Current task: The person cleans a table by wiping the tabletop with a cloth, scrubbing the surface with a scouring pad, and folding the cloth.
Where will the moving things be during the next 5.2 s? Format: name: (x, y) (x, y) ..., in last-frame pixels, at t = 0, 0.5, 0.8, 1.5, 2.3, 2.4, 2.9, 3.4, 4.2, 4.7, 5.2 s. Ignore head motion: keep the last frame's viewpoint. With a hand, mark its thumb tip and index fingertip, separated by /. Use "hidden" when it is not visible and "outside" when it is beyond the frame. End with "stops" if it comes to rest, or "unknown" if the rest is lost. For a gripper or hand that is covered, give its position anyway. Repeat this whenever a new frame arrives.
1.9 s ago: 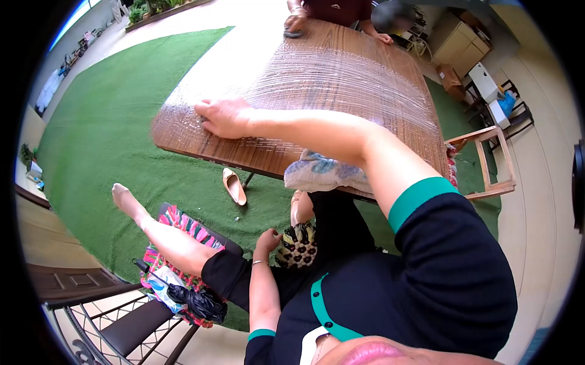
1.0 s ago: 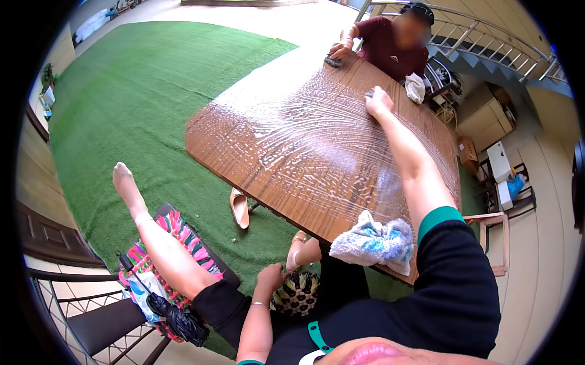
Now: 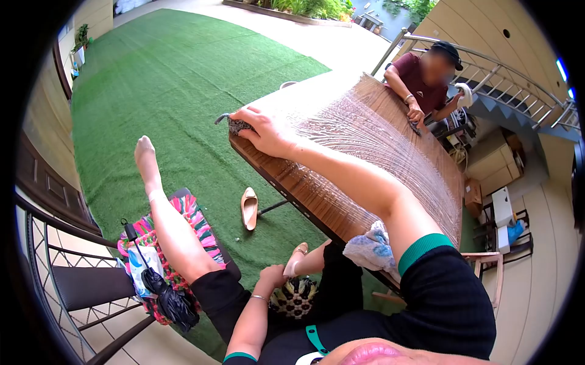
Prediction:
grey steel scouring pad: (239, 125) (394, 128) (344, 98) (237, 135) (422, 170) (437, 188) (437, 188) (328, 115) (415, 156) (439, 181) (254, 116)
right hand: (240, 132)/(235, 117) (392, 134)/(396, 126) (341, 106)/(345, 98) (241, 141)/(235, 125) (419, 177)/(425, 170) (435, 195)/(441, 190) (434, 187)/(439, 188) (331, 118)/(329, 115) (414, 160)/(416, 158) (436, 184)/(439, 181) (260, 129)/(258, 119)

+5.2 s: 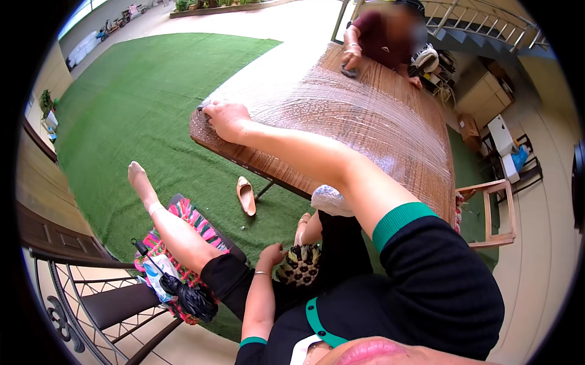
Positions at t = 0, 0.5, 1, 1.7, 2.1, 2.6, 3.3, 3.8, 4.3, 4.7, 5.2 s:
grey steel scouring pad: (205, 111) (416, 132) (321, 124) (347, 143) (418, 136) (250, 110) (442, 177) (330, 129) (425, 190) (301, 123) (415, 218)
white cloth with blue pattern: (332, 200) (332, 200) (332, 200) (332, 200) (332, 200) (332, 200) (332, 200) (332, 200) (305, 157) (229, 225) (252, 220)
right hand: (212, 120)/(209, 113) (415, 136)/(417, 130) (316, 125)/(316, 111) (344, 147)/(344, 131) (412, 136)/(421, 133) (254, 112)/(252, 102) (440, 176)/(444, 170) (331, 133)/(331, 120) (421, 189)/(426, 183) (299, 126)/(303, 117) (409, 223)/(412, 213)

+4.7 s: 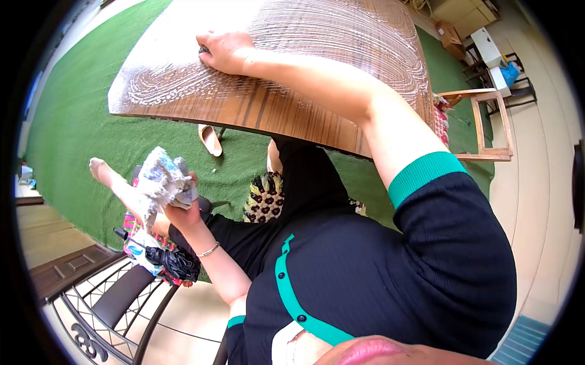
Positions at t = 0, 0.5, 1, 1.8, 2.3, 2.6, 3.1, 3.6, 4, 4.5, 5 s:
grey steel scouring pad: (204, 50) (369, 126) (131, 97) (355, 134) (386, 134) (414, 79) (408, 58) (337, 24) (184, 45) (346, 10) outside
white cloth with blue pattern: (165, 182) (203, 165) (207, 169) (208, 166) (204, 168) (209, 171) (213, 169) (207, 164) (207, 166) (200, 167) (213, 171)
left hand: (155, 193)/(158, 172) (200, 172)/(202, 168) (208, 174)/(207, 174) (208, 170)/(208, 169) (206, 175)/(206, 173) (209, 175)/(209, 172) (212, 175)/(214, 172) (208, 171)/(207, 170) (211, 172)/(209, 173) (205, 171)/(205, 174) (214, 177)/(213, 179)
right hand: (201, 54)/(205, 43) (365, 133)/(365, 119) (121, 118)/(118, 106) (352, 143)/(354, 130) (381, 141)/(384, 128) (410, 79)/(416, 74) (403, 58)/(408, 56) (330, 24)/(338, 22) (171, 56)/(175, 45) (338, 7)/(347, 4) outside

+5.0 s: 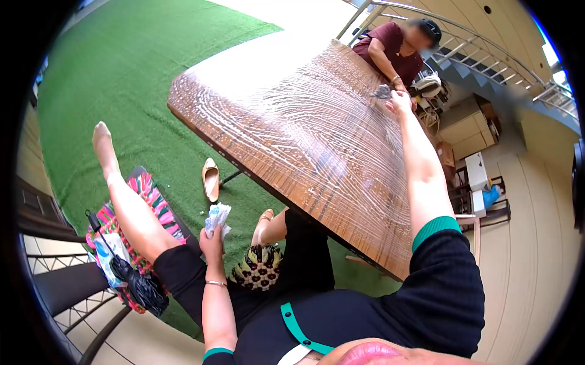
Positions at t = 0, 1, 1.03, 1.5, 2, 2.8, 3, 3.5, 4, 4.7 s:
white cloth with blue pattern: (218, 220) (361, 221) (366, 222) (387, 258) (379, 274) (414, 251) (431, 243) (409, 251) (406, 249) (413, 180)
left hand: (218, 226)/(214, 227) (344, 236)/(345, 213) (344, 234)/(346, 211) (364, 271)/(365, 228) (346, 273)/(362, 246) (425, 262)/(415, 222) (429, 237)/(424, 210) (397, 246)/(400, 235) (397, 267)/(409, 259) (412, 188)/(414, 174)
right hand: (390, 89)/(393, 91) (386, 208)/(374, 195) (393, 212)/(382, 197) (405, 268)/(415, 231) (419, 251)/(424, 232) (436, 247)/(421, 235) (471, 238)/(462, 226) (441, 253)/(436, 251) (399, 270)/(413, 247) (417, 183)/(423, 168)

